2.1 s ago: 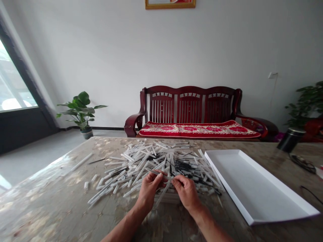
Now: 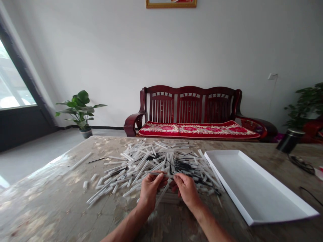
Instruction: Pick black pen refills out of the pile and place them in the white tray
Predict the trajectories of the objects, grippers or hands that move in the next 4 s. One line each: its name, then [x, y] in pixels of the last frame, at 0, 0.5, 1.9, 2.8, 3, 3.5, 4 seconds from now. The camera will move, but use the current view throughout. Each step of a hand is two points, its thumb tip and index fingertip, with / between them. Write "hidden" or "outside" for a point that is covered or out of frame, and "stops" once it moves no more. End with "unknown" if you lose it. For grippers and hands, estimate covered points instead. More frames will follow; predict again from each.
translucent white pen barrel: [155, 173] [155, 174] [130, 161] hidden hidden hidden hidden
translucent white pen barrel: hidden hidden hidden [153, 168] [163, 167] [170, 175] [170, 174]
left hand: [165, 174]/[163, 174] [163, 172]/[161, 173] [139, 164]/[135, 157] [150, 170]/[149, 171] [156, 171]/[157, 170] [164, 177]/[164, 175] [164, 177]/[163, 176]
right hand: [173, 175]/[169, 179] [174, 175]/[173, 174] [180, 176]/[174, 171] [173, 181]/[169, 180] [182, 170]/[178, 174] [183, 167]/[184, 178] [182, 169]/[180, 172]

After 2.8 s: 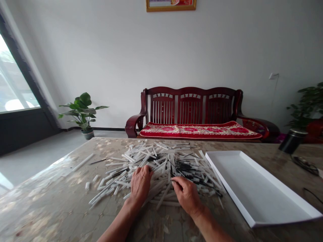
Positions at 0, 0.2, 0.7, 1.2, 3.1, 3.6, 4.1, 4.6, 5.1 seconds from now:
translucent white pen barrel: [154, 169] [164, 168] [171, 176] [171, 175] [159, 166] [172, 178] [162, 172] [171, 174] hidden
black pen refill: hidden hidden hidden [180, 173] [194, 161] hidden hidden hidden hidden
left hand: [151, 172]/[150, 172] [157, 172]/[158, 172] [165, 178]/[165, 176] [164, 178]/[164, 178] [153, 171]/[156, 168] [166, 181]/[167, 179] [160, 174]/[164, 174] [167, 179]/[172, 173] [139, 166]/[140, 168]
right hand: [174, 182]/[170, 181] [183, 171]/[179, 175] [184, 168]/[185, 179] [183, 170]/[181, 173] [200, 162]/[198, 165] [183, 168]/[181, 176] [189, 165]/[188, 169] [181, 170]/[179, 171] [185, 171]/[183, 166]

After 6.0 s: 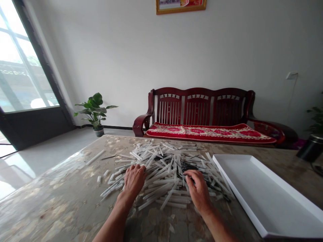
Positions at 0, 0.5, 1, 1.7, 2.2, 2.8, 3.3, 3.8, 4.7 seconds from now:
translucent white pen barrel: hidden [151, 161] [159, 159] [173, 175] [175, 173] [176, 174] [175, 175] stops
left hand: [145, 173]/[144, 172] [145, 168]/[145, 168] [152, 166]/[152, 164] [166, 176]/[167, 174] [165, 176]/[166, 177] [170, 178]/[172, 173] [167, 176]/[170, 179] stops
right hand: [187, 176]/[184, 175] [188, 176]/[184, 175] [187, 176]/[183, 176] [189, 172]/[188, 181] [188, 172]/[186, 174] [190, 171]/[188, 175] [188, 172]/[184, 172] [188, 171]/[187, 177] [187, 171]/[187, 176]

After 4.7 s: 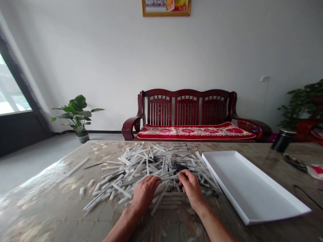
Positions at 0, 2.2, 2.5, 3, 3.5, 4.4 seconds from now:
translucent white pen barrel: [166, 178] [154, 168] hidden hidden hidden hidden
black pen refill: [176, 176] [192, 165] hidden hidden hidden hidden
translucent white pen barrel: hidden hidden hidden hidden [160, 173] [152, 166]
left hand: [159, 180]/[160, 182] [151, 173]/[153, 168] [168, 188]/[175, 181] [164, 182]/[168, 181] [160, 177]/[160, 177] [159, 172]/[158, 173]
right hand: [177, 172]/[178, 177] [194, 166]/[192, 165] [181, 173]/[174, 171] [186, 170]/[170, 166] [176, 175]/[172, 172] [172, 180]/[167, 179]

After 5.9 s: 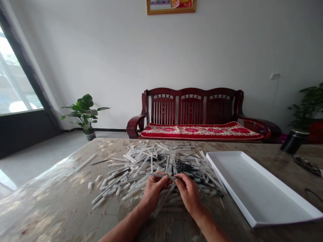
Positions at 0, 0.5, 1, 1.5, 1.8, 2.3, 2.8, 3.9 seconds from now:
translucent white pen barrel: [161, 176] [160, 176] [161, 175] [160, 176] [160, 176] [159, 175] [151, 162] hidden
black pen refill: hidden hidden hidden [173, 175] [173, 177] [175, 174] [192, 165] hidden
left hand: [169, 176]/[167, 177] [169, 177]/[168, 178] [169, 175]/[168, 176] [168, 173]/[168, 178] [168, 174]/[168, 178] [167, 173]/[166, 178] [155, 167]/[155, 171] [152, 195]/[160, 183]
right hand: [177, 178]/[174, 180] [177, 176]/[173, 181] [176, 176]/[173, 179] [177, 177]/[173, 175] [177, 175]/[173, 180] [180, 174]/[178, 171] [197, 167]/[195, 167] [172, 188]/[167, 178]

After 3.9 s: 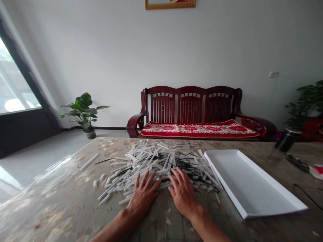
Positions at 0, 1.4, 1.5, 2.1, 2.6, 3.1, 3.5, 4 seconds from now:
left hand: [154, 191]/[161, 181] [124, 194]/[114, 180] [128, 188]/[116, 176] [140, 182]/[126, 170] [148, 192]/[140, 173] [134, 179]/[124, 167] [112, 171]/[104, 170] [129, 162]/[122, 162]
right hand: [172, 185]/[168, 176] [193, 181]/[196, 172] [192, 180]/[195, 172] [198, 180]/[201, 171] [192, 186]/[199, 172] [191, 186]/[196, 169] [184, 186]/[183, 170] [189, 179]/[186, 167]

